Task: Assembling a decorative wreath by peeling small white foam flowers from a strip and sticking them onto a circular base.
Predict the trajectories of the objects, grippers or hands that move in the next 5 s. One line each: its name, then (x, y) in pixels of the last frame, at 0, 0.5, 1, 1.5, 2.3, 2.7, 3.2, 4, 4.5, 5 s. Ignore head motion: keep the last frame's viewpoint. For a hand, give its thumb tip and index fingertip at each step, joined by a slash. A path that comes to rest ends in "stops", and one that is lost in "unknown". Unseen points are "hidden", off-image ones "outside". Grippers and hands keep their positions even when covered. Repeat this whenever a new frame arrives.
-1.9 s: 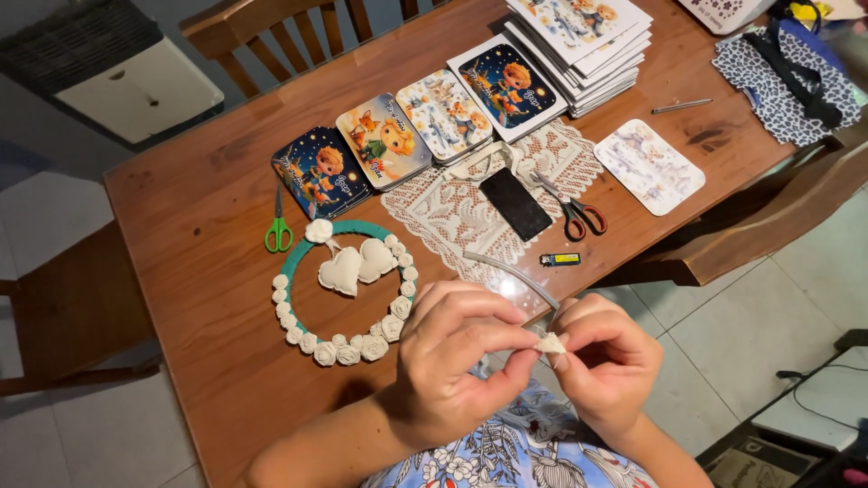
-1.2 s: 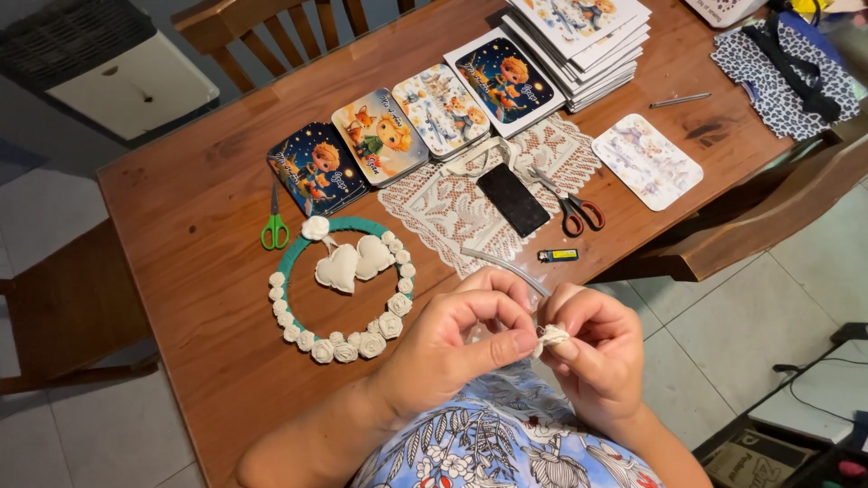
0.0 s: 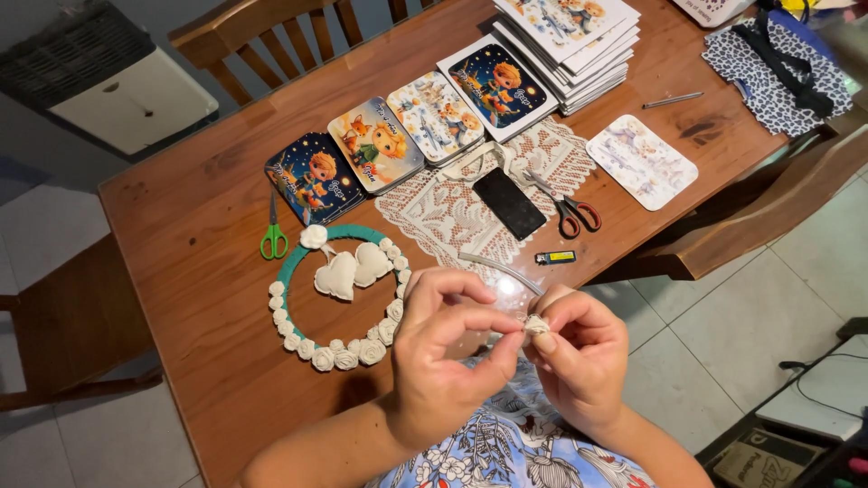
white fabric strip rolled into a rose: (536, 325) (525, 332) (515, 342) (511, 342) (517, 330) (521, 330) (527, 323) (530, 331) (531, 324) (526, 324)
left hand: (518, 332)/(517, 326) (505, 329)/(510, 326) (494, 334)/(501, 329) (497, 338)/(496, 329) (509, 338)/(502, 325) (513, 340)/(506, 326) (513, 327)/(506, 320) (512, 333)/(509, 341) (514, 331)/(505, 323) (517, 327)/(509, 323)
right hand: (538, 332)/(546, 335) (524, 340)/(535, 336) (523, 346)/(533, 342) (514, 358)/(543, 347) (518, 344)/(536, 340) (527, 342)/(542, 335) (538, 320)/(555, 331) (539, 331)/(548, 330) (539, 324)/(548, 327) (533, 330)/(542, 331)

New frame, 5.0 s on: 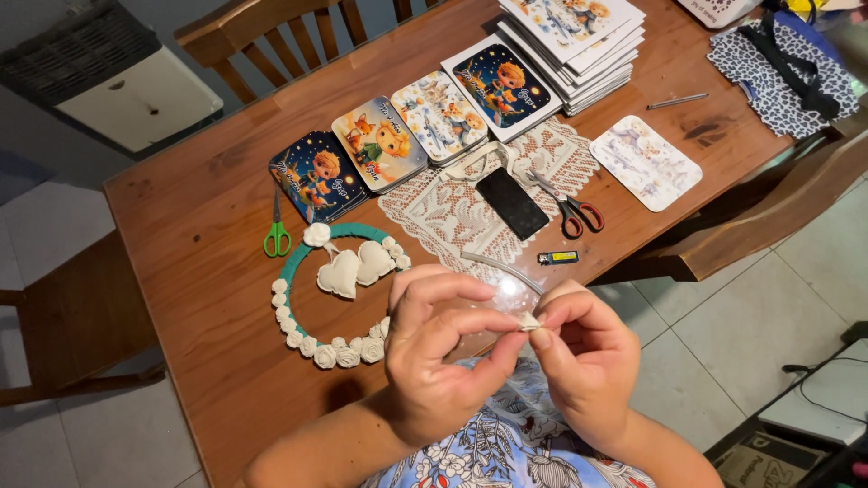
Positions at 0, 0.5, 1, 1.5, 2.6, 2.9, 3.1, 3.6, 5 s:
white fabric strip rolled into a rose: (529, 323) (520, 339) (524, 345) (527, 347) (544, 348) (542, 351) (542, 349) stops
left hand: (520, 325)/(511, 321) (512, 346)/(509, 337) (519, 359)/(517, 344) (521, 352)/(517, 345) (521, 345)/(516, 345) (526, 350)/(526, 359) (526, 348)/(520, 358) (547, 367)/(531, 344) (528, 350)/(524, 341)
right hand: (536, 329)/(545, 329) (533, 350)/(540, 338) (528, 357)/(543, 348) (528, 355)/(544, 344) (548, 351)/(561, 347) (546, 354)/(558, 346) (545, 352)/(556, 346) (544, 345)/(560, 343) (550, 349)/(563, 347)

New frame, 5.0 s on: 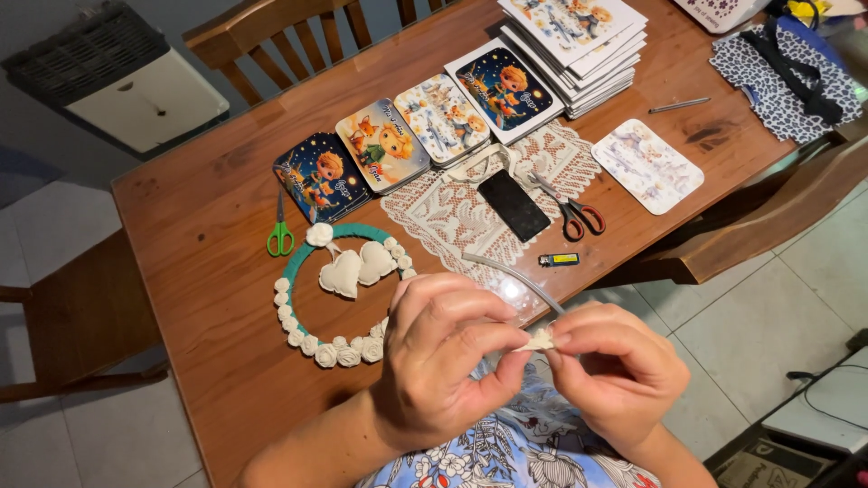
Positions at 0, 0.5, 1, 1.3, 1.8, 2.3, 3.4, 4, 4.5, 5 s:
left hand: (528, 345)/(524, 336) (520, 330)/(512, 335) (518, 318)/(518, 336) (515, 319)/(512, 331) (532, 348)/(527, 322) (512, 335)/(520, 325) (516, 331)/(512, 337) (529, 341)/(517, 330) (542, 356)/(531, 328) (515, 337)/(526, 330)
right hand: (550, 346)/(563, 344) (549, 345)/(564, 342) (543, 335)/(550, 331) (543, 334)/(547, 328) (551, 331)/(561, 326) (529, 348)/(546, 329) (543, 351)/(554, 345) (546, 350)/(556, 344) (550, 338)/(563, 334) (529, 350)/(540, 333)

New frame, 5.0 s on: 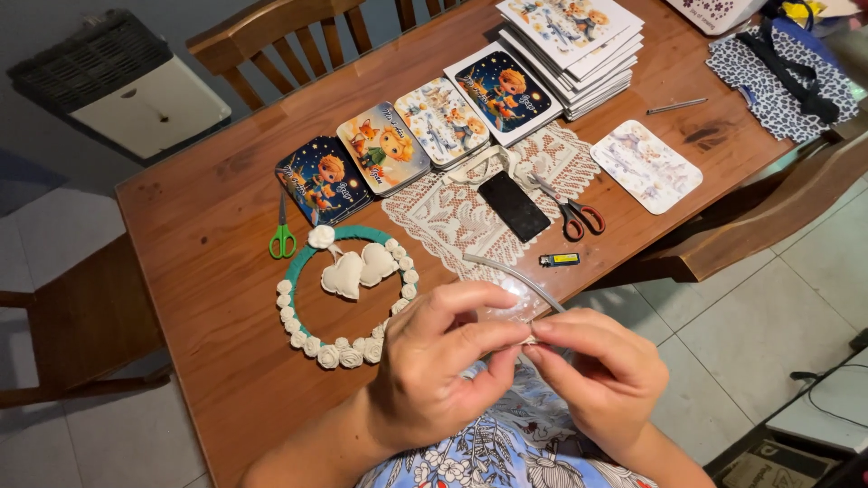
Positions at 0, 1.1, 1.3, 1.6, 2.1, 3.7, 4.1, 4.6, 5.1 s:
white fabric strip rolled into a rose: (529, 339) (528, 352) (528, 355) (528, 353) (529, 348) (666, 329) (693, 328) (829, 389) (799, 412)
left hand: (514, 335)/(525, 328) (510, 338)/(506, 347) (513, 338)/(512, 360) (522, 345)/(513, 366) (510, 336)/(527, 327) unknown
right hand: (529, 349)/(539, 331) (537, 358)/(547, 346) (542, 359)/(547, 347) (538, 360)/(545, 347) (542, 354)/(545, 338) (688, 344)/(693, 331) (724, 343)/(730, 333) (861, 408)/(864, 395) (772, 422)/(807, 413)

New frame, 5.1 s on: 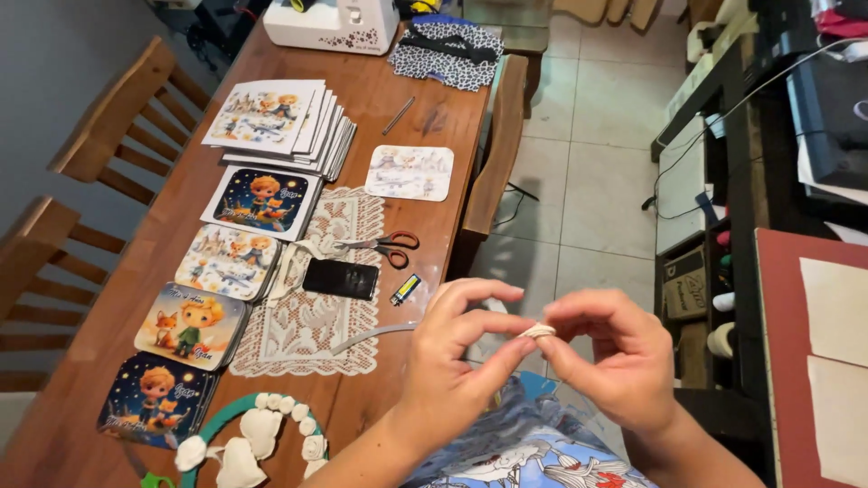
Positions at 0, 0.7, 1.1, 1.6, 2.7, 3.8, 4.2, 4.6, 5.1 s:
white fabric strip rolled into a rose: (538, 331) (490, 325) (479, 339) (437, 366) (397, 370) (297, 453) (285, 473) (297, 467) (303, 466)
black and yellow lighter: (406, 289) (406, 289) (406, 289) (406, 289) (406, 289) hidden hidden (475, 339) (471, 339)
left hand: (529, 336)/(530, 326) (478, 332)/(482, 325) (448, 364)/(444, 344) (433, 377)/(439, 373) (403, 384)/(398, 384) (295, 464)/(290, 468) (281, 485)/(278, 486) (293, 479)/(290, 482) (298, 480)/(293, 482)
right hand: (541, 345)/(552, 321) (496, 340)/(503, 318) (495, 367)/(495, 351) (455, 387)/(441, 385) (411, 394)/(396, 386) (405, 298)/(400, 297) (460, 292)/(459, 300) (477, 334)/(477, 349) (472, 332)/(472, 351)

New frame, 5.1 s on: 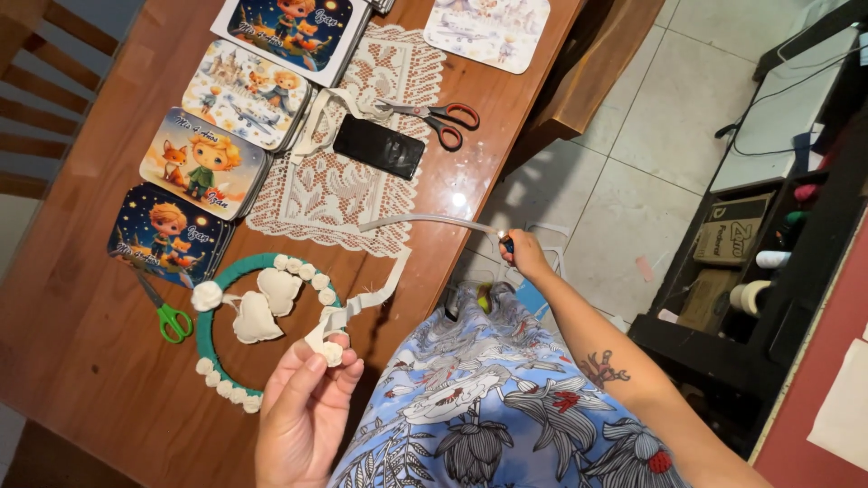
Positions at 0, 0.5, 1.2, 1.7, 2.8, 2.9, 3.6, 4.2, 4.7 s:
black and yellow lighter: (507, 243) (506, 240) (503, 243) (503, 244) (501, 240) (491, 235) (401, 192) stops
long translucent glue stick: (430, 217) (430, 217) (430, 217) (430, 217) (430, 217) (430, 217) (382, 232) hidden hidden
left hand: (321, 360)/(316, 361) (324, 358)/(321, 353) (324, 357)/(320, 358) (324, 357)/(320, 356) (323, 356)/(318, 358) (324, 354)/(319, 357) (316, 369)/(309, 369) (328, 371)/(324, 372) (334, 380)/(332, 378)
right hand: (509, 234)/(505, 255) (511, 228)/(503, 251) (508, 230)/(501, 253) (509, 229)/(502, 253) (511, 225)/(506, 244) (512, 214)/(514, 219) (461, 227)/(471, 219) (499, 313)/(471, 288) (395, 390)/(381, 375)

